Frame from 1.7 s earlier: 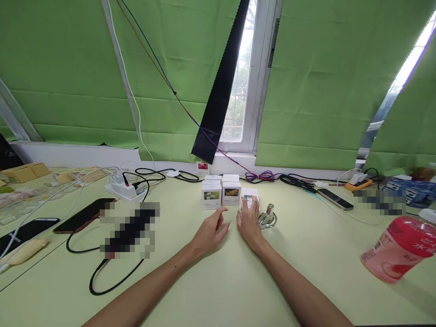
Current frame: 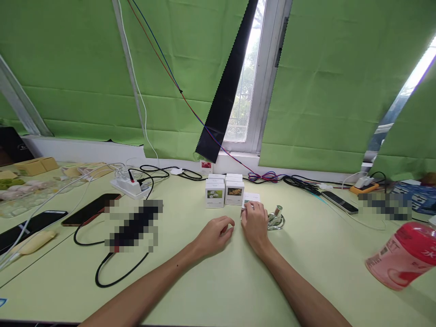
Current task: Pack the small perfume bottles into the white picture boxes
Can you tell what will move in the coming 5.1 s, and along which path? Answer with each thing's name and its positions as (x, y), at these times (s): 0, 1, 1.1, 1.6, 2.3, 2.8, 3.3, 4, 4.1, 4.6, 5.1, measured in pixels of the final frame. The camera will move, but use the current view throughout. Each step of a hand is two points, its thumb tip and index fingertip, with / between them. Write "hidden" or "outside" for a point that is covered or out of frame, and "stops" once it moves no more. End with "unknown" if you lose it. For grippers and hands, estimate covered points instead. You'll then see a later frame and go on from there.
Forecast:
white box with green flower picture: (252, 203) (237, 214) (236, 215) (231, 222) (231, 222) (230, 223) (230, 225) (227, 227) (227, 227) (227, 226) (226, 219)
left hand: (231, 229)/(235, 230) (230, 221)/(225, 224) (230, 222)/(226, 219) (229, 222)/(232, 216) (229, 224)/(232, 221) (230, 228)/(234, 222) (229, 230)/(233, 218) (230, 244)/(240, 216) (230, 244)/(240, 216) (231, 239)/(232, 223) (231, 228)/(231, 207)
right hand: (247, 210)/(243, 207) (241, 211)/(235, 211) (240, 212)/(234, 212) (234, 218)/(228, 217) (234, 218)/(227, 219) (236, 219)/(229, 220) (239, 219)/(232, 222) (237, 224)/(230, 229) (237, 224)/(230, 229) (241, 220)/(232, 223) (263, 202)/(257, 198)

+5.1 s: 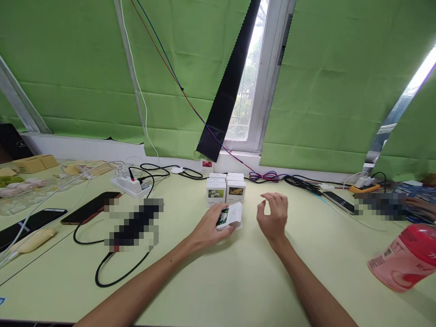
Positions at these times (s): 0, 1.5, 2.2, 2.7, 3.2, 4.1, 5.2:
white box with green flower picture: (228, 218) (225, 210) (222, 207) (222, 217) (221, 215) (219, 218) (220, 219)
small glass perfume bottle: hidden (252, 213) (245, 210) (244, 210) (244, 211) (245, 212) (242, 215)
left hand: (233, 227)/(232, 206) (228, 218)/(232, 198) (225, 214)/(231, 204) (229, 225)/(233, 207) (228, 222)/(238, 209) (229, 226)/(236, 210) (232, 228)/(237, 211)
right hand: (265, 202)/(259, 198) (249, 202)/(254, 198) (241, 210)/(244, 200) (244, 213)/(246, 196) (244, 213)/(244, 194) (246, 208)/(248, 195) (239, 207)/(247, 200)

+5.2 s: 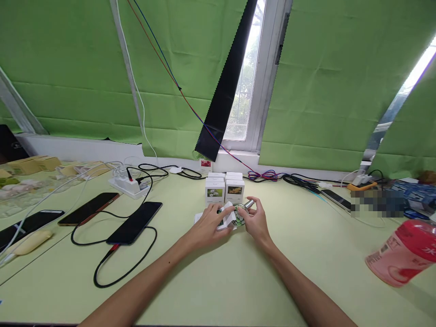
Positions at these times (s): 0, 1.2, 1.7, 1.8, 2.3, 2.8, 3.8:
left hand: (231, 227)/(236, 210) (234, 231)/(234, 209) (236, 230)/(234, 208) (235, 232)/(235, 207) (226, 240)/(232, 204) (231, 231)/(227, 202) (231, 228)/(225, 205)

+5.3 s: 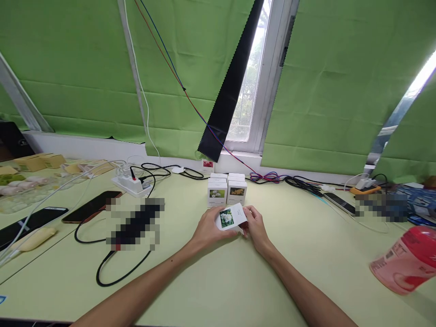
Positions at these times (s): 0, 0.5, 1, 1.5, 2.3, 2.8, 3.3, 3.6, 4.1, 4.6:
white box with green flower picture: (229, 218) (229, 218) (229, 218) (229, 218) (231, 218) (233, 222) (233, 226) stops
left hand: (236, 232)/(228, 208) (236, 232)/(228, 208) (236, 231)/(230, 209) (236, 231)/(230, 208) (238, 233)/(231, 208) (240, 237)/(236, 212) (241, 240)/(237, 213) (237, 238)/(237, 210) (237, 233)/(236, 206) (239, 233)/(233, 201)
right hand: (242, 206)/(243, 214) (240, 208)/(239, 214) (241, 207)/(236, 212) (242, 202)/(239, 217) (246, 201)/(245, 217) (247, 203)/(246, 210) (244, 206)/(243, 213) (244, 206)/(239, 210) (245, 204)/(239, 209) (244, 206)/(241, 202)

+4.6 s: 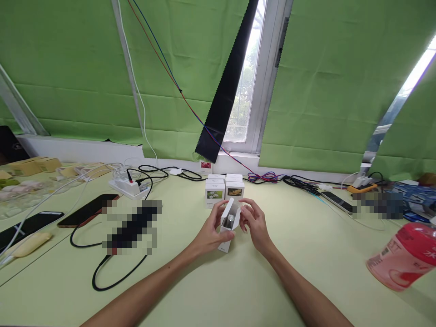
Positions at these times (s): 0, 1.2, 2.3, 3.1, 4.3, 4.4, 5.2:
left hand: (236, 234)/(230, 202) (231, 223)/(233, 206) (224, 209)/(227, 207) (223, 208)/(228, 207) (217, 210)/(209, 211) (218, 212)/(210, 213) (220, 213)/(214, 215)
right hand: (241, 206)/(238, 203) (241, 207)/(236, 205) (240, 208)/(241, 217) (238, 209)/(241, 209) (237, 209)/(238, 212) (238, 210)/(238, 212) (239, 211)/(239, 207)

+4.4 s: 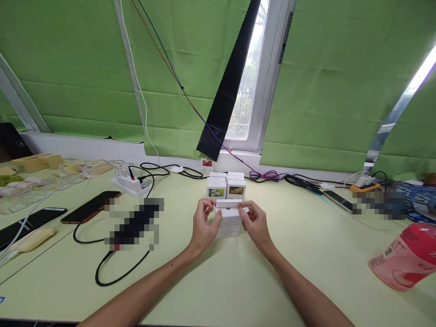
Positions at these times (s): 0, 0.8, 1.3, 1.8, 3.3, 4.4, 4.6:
left hand: (220, 209)/(212, 211) (222, 211)/(216, 213) (222, 211)/(218, 212) (222, 211)/(224, 213) (224, 211)/(227, 210) (226, 212)/(232, 209) (225, 210)/(232, 210)

